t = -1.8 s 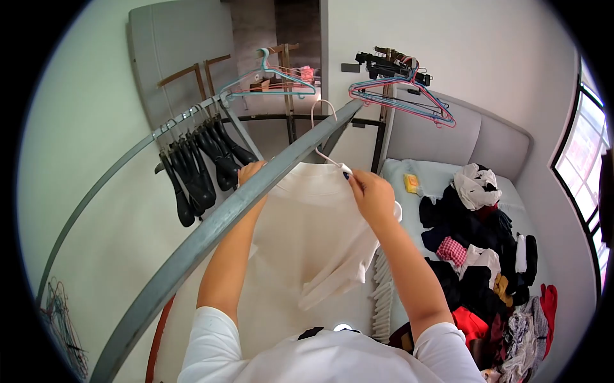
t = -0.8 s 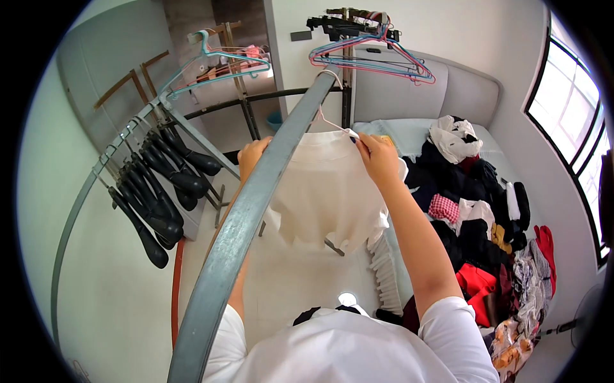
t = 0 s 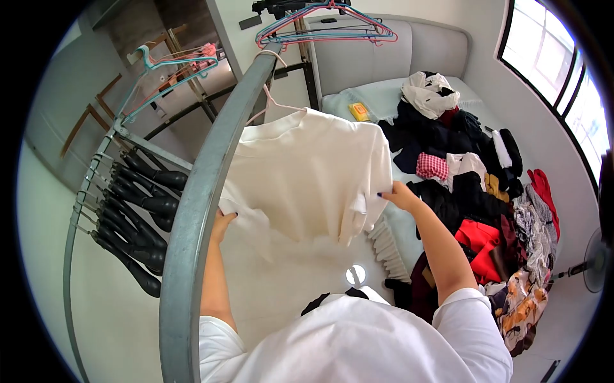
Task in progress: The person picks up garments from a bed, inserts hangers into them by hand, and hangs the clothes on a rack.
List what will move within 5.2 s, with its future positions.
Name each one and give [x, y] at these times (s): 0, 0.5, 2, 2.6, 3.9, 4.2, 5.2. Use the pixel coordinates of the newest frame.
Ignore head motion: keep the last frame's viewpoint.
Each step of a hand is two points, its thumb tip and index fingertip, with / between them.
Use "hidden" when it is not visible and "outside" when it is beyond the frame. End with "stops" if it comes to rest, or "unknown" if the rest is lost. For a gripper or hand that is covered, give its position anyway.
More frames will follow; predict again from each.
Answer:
white long-sleeved top: [302, 177] [298, 184] [334, 185] [317, 190] stops
black jacket with green and white trim: [436, 203] [436, 203] [436, 203] [439, 193] [485, 148] [486, 140] [458, 180]
left hand: [232, 215]/[230, 207] [211, 228]/[210, 224] [375, 216]/[373, 219] [390, 206]/[388, 210] [441, 142]/[438, 138] [440, 135]/[438, 128] [456, 214]/[455, 211]
right hand: [381, 196]/[380, 189] [420, 191]/[421, 191] [435, 233]/[437, 238] [425, 216]/[433, 220] [517, 167]/[516, 164] [526, 197]/[527, 198] [453, 209]/[446, 210]

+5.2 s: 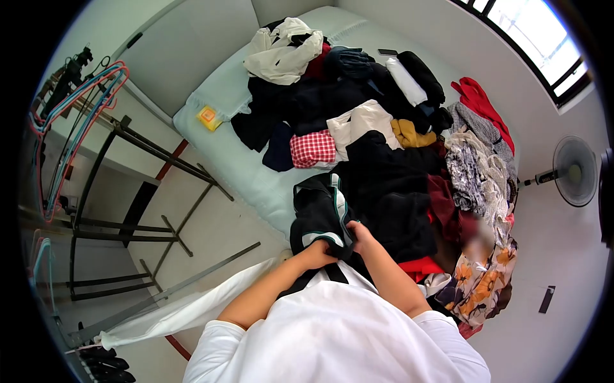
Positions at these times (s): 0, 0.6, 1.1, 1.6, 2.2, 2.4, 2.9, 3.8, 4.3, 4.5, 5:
black jacket with green and white trim: [326, 213] [364, 231] [386, 233] [335, 210] [324, 211] [317, 215] [322, 261] outside outside outside outside
left hand: [339, 259]/[340, 248] [326, 231]/[317, 218] [353, 220]/[348, 195] [330, 189]/[334, 187] [335, 210]/[329, 191] [333, 225]/[326, 207] [316, 294]/[316, 280] outside outside outside outside
right hand: [345, 224]/[338, 225] [402, 221]/[389, 220] [428, 212]/[420, 210] [386, 214]/[397, 198] [341, 227]/[347, 203] [341, 222]/[338, 208] [369, 238]/[368, 230] outside outside outside outside

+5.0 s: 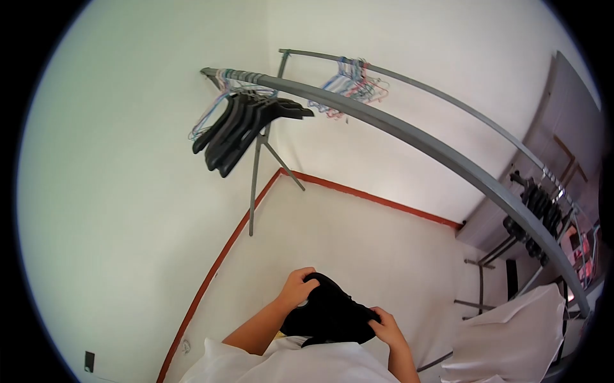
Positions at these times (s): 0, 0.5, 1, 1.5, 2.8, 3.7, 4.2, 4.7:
black jacket with green and white trim: [331, 311] [237, 270] [195, 233] [179, 205] [159, 193] [157, 189] [156, 190] [161, 199]
pale pink hanger: hidden hidden hidden hidden [210, 111] [207, 104] [186, 103] [169, 134]
left hand: [316, 282]/[315, 285] [217, 254]/[218, 256] [183, 223]/[182, 224] [168, 198]/[168, 197] [156, 185]/[156, 185] [152, 183]/[152, 183] [152, 185]/[152, 185] [157, 193]/[156, 195]
right hand: [370, 321]/[366, 314] [263, 265]/[262, 259] [211, 227]/[205, 222] [189, 195]/[188, 193] [212, 94]/[214, 88] [211, 74]/[213, 72] [186, 93]/[188, 95] [174, 121]/[173, 123]

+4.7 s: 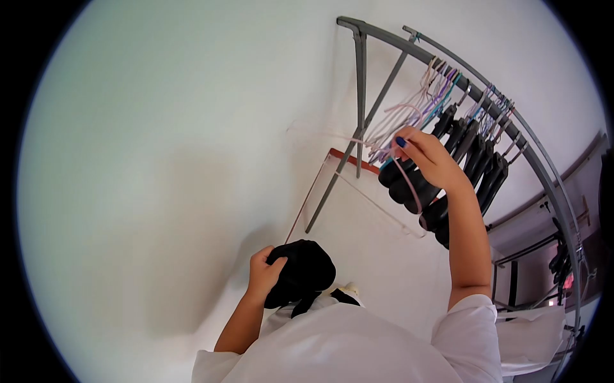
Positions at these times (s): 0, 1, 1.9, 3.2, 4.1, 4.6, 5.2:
black jacket with green and white trim: [302, 271] [387, 318] [461, 366] [457, 351] [478, 376] outside outside
pale pink hanger: [379, 168] [457, 326] outside [445, 360] [486, 376] outside hidden
left hand: [284, 259]/[281, 260] [377, 299]/[385, 289] [468, 352]/[477, 351] [475, 339]/[481, 342] outside/[465, 382] outside outside
right hand: [406, 144]/[397, 145] [468, 322]/[463, 323] outside [458, 365]/[452, 358] [505, 371]/[497, 374] outside unknown

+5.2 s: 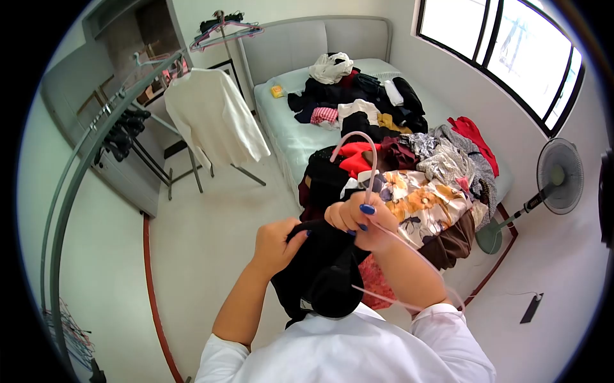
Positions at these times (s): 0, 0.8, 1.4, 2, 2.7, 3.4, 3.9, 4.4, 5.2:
black jacket with green and white trim: [321, 268] [353, 175] [369, 192] [366, 205] [361, 198] [362, 198] [362, 199] [362, 200] [355, 192]
pale pink hanger: [379, 235] [377, 120] [365, 149] [373, 173] [375, 177] [378, 177] [378, 178] [378, 177] [351, 138]
left hand: [306, 233]/[301, 230] [333, 138]/[325, 139] [344, 180]/[345, 153] [361, 195]/[375, 178] [371, 188]/[370, 191] [371, 187]/[371, 190] [371, 188]/[370, 190] [374, 186]/[370, 190] [340, 148]/[335, 155]
right hand: [367, 208]/[368, 223] [387, 176]/[386, 169] [392, 169]/[391, 172] [389, 200]/[384, 196] [383, 183]/[387, 178] [377, 193]/[381, 195] [375, 193]/[372, 200] [374, 194]/[371, 199] [378, 227]/[377, 231]

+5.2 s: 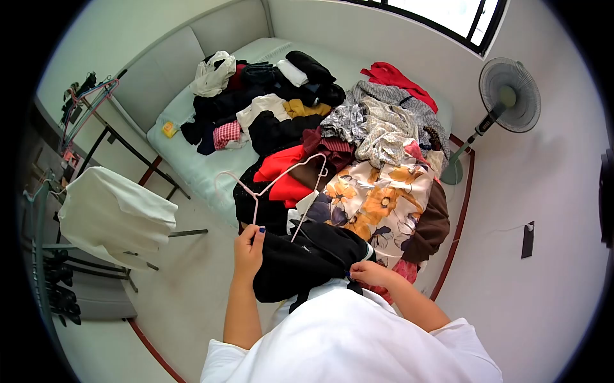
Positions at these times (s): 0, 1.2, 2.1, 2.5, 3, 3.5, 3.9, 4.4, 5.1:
black jacket with green and white trim: [307, 260] [313, 245] [221, 267] [219, 268] [242, 249] [257, 221] [243, 223] [236, 233] [350, 208]
pale pink hanger: [269, 201] [288, 249] [177, 250] [151, 257] [178, 221] [209, 191] [187, 199] [182, 204] [385, 102]
left hand: [262, 228]/[261, 236] [272, 279]/[273, 283] [189, 295]/[196, 281] [159, 282]/[145, 268] [180, 252]/[182, 245] [201, 223]/[206, 218] [185, 229]/[189, 225] [185, 233]/[189, 229] [340, 111]/[339, 97]
right hand: [350, 274]/[351, 277] [358, 190]/[355, 186] [193, 238]/[192, 222] [257, 305]/[240, 277] [296, 258]/[284, 229] [289, 271]/[291, 265] [289, 259]/[290, 264] [284, 259]/[287, 266] [381, 282]/[379, 294]

